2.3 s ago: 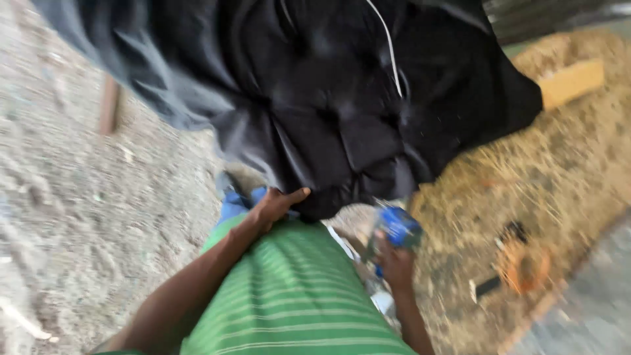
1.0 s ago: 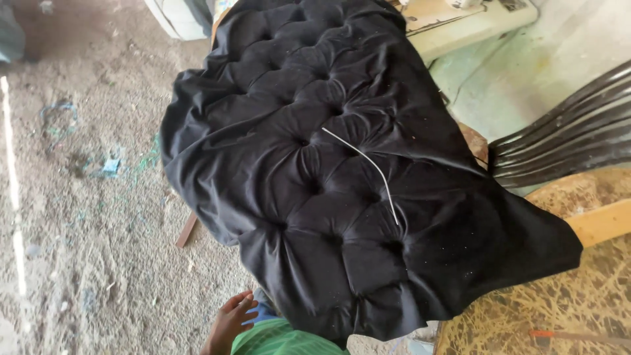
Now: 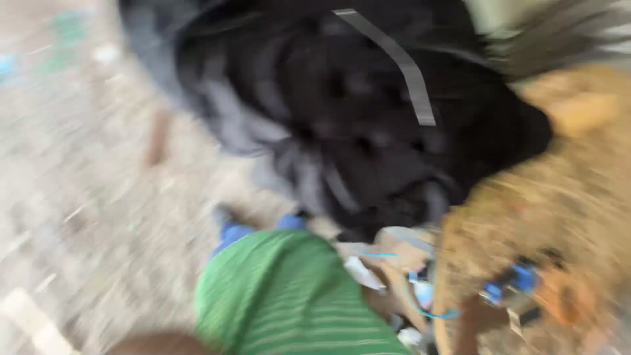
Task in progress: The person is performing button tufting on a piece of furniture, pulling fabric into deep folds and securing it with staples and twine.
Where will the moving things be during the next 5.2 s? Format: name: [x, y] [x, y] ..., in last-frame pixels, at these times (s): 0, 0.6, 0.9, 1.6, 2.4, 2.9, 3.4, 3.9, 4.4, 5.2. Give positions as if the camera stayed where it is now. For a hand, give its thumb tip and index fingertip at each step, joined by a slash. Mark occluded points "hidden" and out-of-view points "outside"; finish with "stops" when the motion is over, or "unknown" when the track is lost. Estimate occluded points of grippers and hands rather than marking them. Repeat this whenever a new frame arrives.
blue pneumatic staple gun: [511, 283] [473, 257] stops
black tufted velvet fabric: [330, 99] [330, 99] [330, 99] [272, 68] [264, 58] [258, 61] [233, 55] [227, 65] [215, 50] [223, 50]
right hand: [515, 323]/[529, 324] [364, 225]/[376, 216] [327, 151]/[334, 142] [323, 177]/[334, 179] [208, 118]/[210, 118] [190, 126]/[200, 132] [185, 79]/[193, 85] [176, 86]/[190, 96] [193, 64]/[198, 71] [195, 113]/[203, 121]

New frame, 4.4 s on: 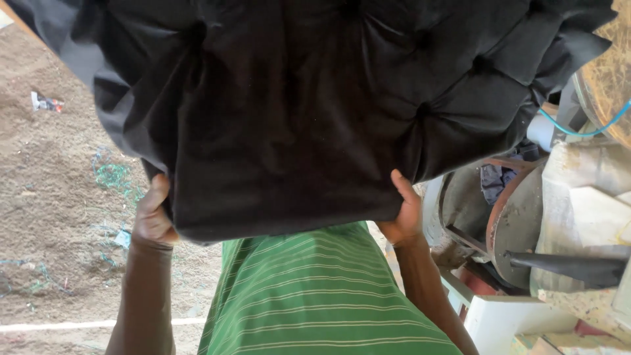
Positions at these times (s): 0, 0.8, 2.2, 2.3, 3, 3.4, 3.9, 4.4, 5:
black tufted velvet fabric: [315, 99] [313, 88] [334, 77] [327, 84] [312, 76] [316, 57] [302, 6] [302, 6] outside
left hand: [170, 175]/[194, 157] [251, 174]/[258, 157] [174, 41]/[157, 86] [185, 81]/[177, 81] [219, 187]/[209, 179] [208, 183]/[196, 187] [176, 196]/[171, 189] [188, 209]/[181, 197] [322, 25]/[319, 26]
right hand: [395, 167]/[380, 157] [378, 174]/[372, 166] [548, 143]/[550, 127] [540, 161]/[542, 155] [389, 212]/[394, 215] [453, 186]/[449, 182] [368, 39]/[362, 34] [365, 21]/[365, 28] [360, 14]/[358, 22]

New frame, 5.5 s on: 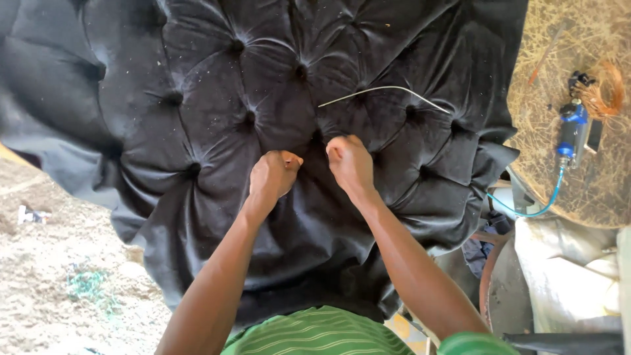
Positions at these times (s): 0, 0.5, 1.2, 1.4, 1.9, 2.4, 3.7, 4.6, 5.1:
black tufted velvet fabric: [276, 133] [271, 133] [275, 134] [278, 136] [307, 168] [313, 188] [306, 196] [315, 198] [348, 192]
left hand: [295, 163]/[298, 165] [296, 164]/[293, 169] [297, 163]/[289, 166] [298, 164]/[289, 168] [293, 167]/[296, 168] [302, 165]/[302, 172] [318, 223]/[328, 214] [320, 223]/[330, 218] [344, 209]/[338, 204]
right hand: [330, 150]/[329, 152] [319, 159]/[320, 163] [322, 155]/[320, 160] [325, 154]/[320, 160] [324, 192]/[325, 192] [330, 201]/[326, 205] [328, 261]/[327, 250] [335, 289]/[332, 274] [375, 249]/[369, 247]

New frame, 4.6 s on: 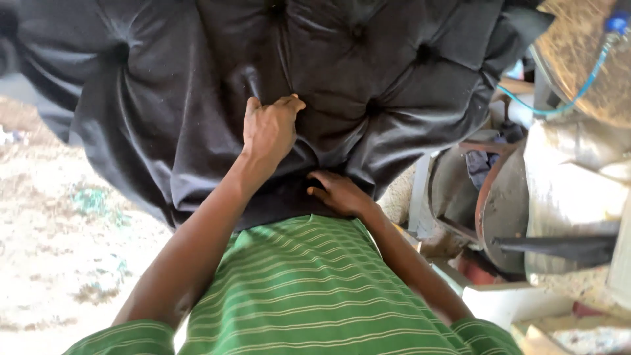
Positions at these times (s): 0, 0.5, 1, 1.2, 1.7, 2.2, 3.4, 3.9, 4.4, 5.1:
black tufted velvet fabric: [271, 79] [304, 68] [301, 56] [304, 56] [323, 54] [330, 49] [305, 43] [308, 47] [308, 47] [311, 37]
left hand: [285, 115]/[299, 110] [312, 96]/[305, 89] [312, 87]/[309, 92] [313, 87]/[306, 88] [314, 74]/[313, 76] [304, 78]/[316, 81] [323, 78]/[316, 75] [319, 72]/[320, 76] [320, 73]/[318, 74] [334, 72]/[329, 58]
right hand: [307, 190]/[306, 176] [346, 141]/[339, 139] [338, 70]/[333, 55] [338, 62]/[333, 49] [367, 47]/[358, 41] [368, 38]/[360, 35] [334, 63]/[334, 66] [356, 52]/[349, 43] [348, 53]/[351, 55] [352, 49]/[343, 36]

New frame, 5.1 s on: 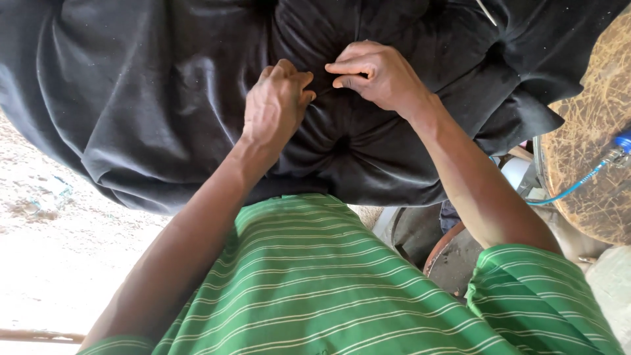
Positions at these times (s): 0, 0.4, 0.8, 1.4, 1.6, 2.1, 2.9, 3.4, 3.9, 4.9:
black tufted velvet fabric: [291, 54] [297, 54] [296, 51] [292, 53] [293, 54] [292, 51] [284, 69] [275, 71] [277, 73] [282, 75]
left hand: [309, 99]/[308, 82] [309, 82]/[309, 83] [322, 89]/[308, 74] [315, 100]/[306, 78] [306, 82]/[305, 88] [297, 88]/[299, 90] [280, 114]/[281, 92] [272, 106]/[285, 94] [282, 136]/[268, 128] [286, 110]/[285, 110]
right hand: [331, 85]/[325, 68] [330, 71]/[329, 73] [331, 68]/[332, 68] [325, 76]/[323, 76] [321, 74]/[321, 79] [320, 77]/[319, 82] [297, 87]/[320, 83] [299, 90]/[319, 87] [301, 91]/[320, 87] [308, 92]/[321, 87]

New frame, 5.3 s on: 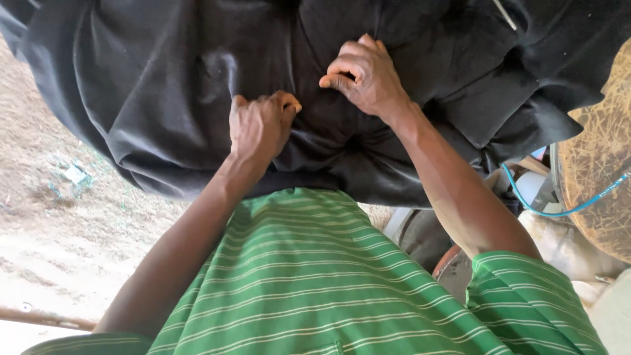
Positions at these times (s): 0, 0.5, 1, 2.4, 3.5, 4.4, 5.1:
black tufted velvet fabric: [301, 67] [299, 70] [299, 65] [303, 72] [288, 72] [306, 72] [305, 70]
right hand: [321, 84]/[331, 80] [321, 83]/[333, 81] [322, 83]/[332, 81] [351, 73]/[350, 73] [310, 103]/[304, 89] [358, 30]/[357, 24] [360, 68]/[368, 58]

